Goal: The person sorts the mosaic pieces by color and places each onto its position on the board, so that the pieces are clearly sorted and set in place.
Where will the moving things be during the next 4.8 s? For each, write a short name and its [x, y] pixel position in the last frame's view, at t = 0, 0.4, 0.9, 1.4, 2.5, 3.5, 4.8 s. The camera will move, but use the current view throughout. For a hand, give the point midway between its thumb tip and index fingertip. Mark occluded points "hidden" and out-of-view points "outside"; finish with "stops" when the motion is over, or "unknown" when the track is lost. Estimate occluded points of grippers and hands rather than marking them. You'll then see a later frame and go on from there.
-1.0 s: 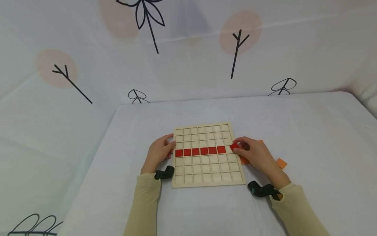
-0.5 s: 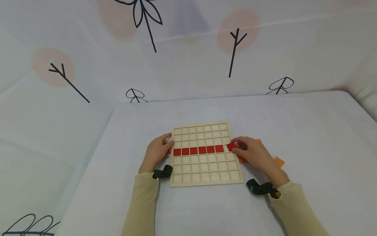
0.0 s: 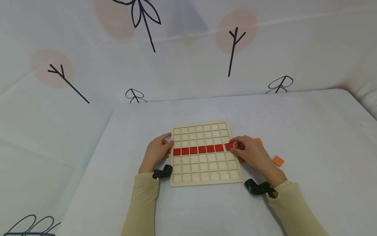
right hand: [236, 147] [235, 148] [235, 148] [238, 145] [260, 141] [282, 159] [281, 157]

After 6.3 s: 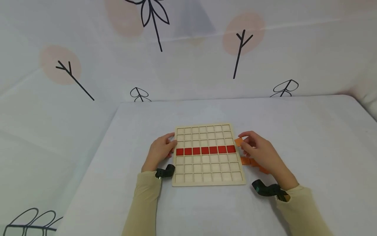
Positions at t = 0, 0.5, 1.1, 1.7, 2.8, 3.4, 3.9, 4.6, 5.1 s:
orange square tile: [239, 142] [217, 152] [209, 156] [196, 155] [185, 157] [182, 159] stops
right hand: [245, 141] [224, 152] [215, 156] [202, 156] [191, 157] [189, 160] [188, 160] [188, 161] [191, 162]

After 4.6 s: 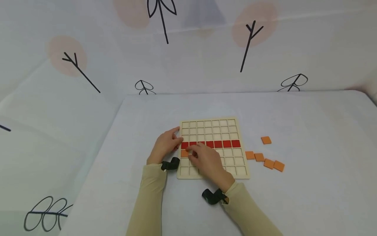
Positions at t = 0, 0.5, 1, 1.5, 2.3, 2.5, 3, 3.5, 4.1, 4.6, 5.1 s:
right hand: [193, 155] [196, 157] [209, 150] [223, 143] [239, 140] [245, 139] [255, 137] [263, 137] [275, 138] [276, 141] [271, 138]

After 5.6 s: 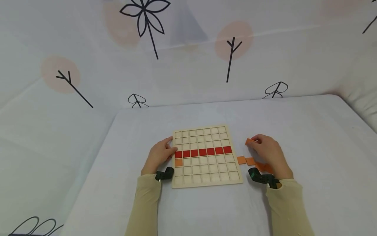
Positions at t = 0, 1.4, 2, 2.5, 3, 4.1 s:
orange square tile: [249, 142] [230, 138] [219, 141] [212, 145] [206, 148] [191, 156]
right hand: [256, 142] [236, 137] [224, 141] [217, 145] [211, 148] [197, 157]

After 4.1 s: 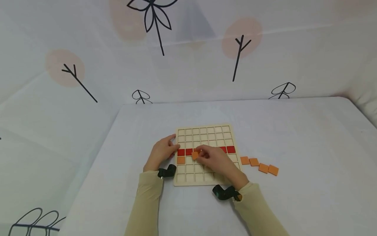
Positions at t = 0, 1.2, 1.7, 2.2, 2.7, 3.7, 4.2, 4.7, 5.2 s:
orange square tile: [196, 155] [190, 160] stops
right hand: [201, 156] [198, 160] [197, 161] [198, 162] [210, 155] [236, 149] [244, 154] [250, 161] [251, 159]

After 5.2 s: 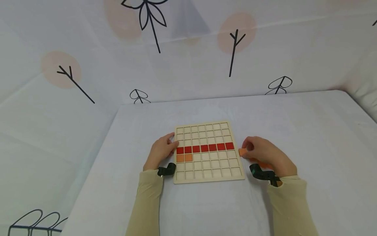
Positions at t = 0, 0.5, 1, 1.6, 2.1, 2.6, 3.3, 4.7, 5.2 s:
orange square tile: [243, 152] [241, 148] [239, 144] [225, 145] [215, 149] [206, 152] [199, 155] stops
right hand: [250, 154] [246, 147] [242, 143] [230, 144] [218, 148] [210, 151] [203, 156] stops

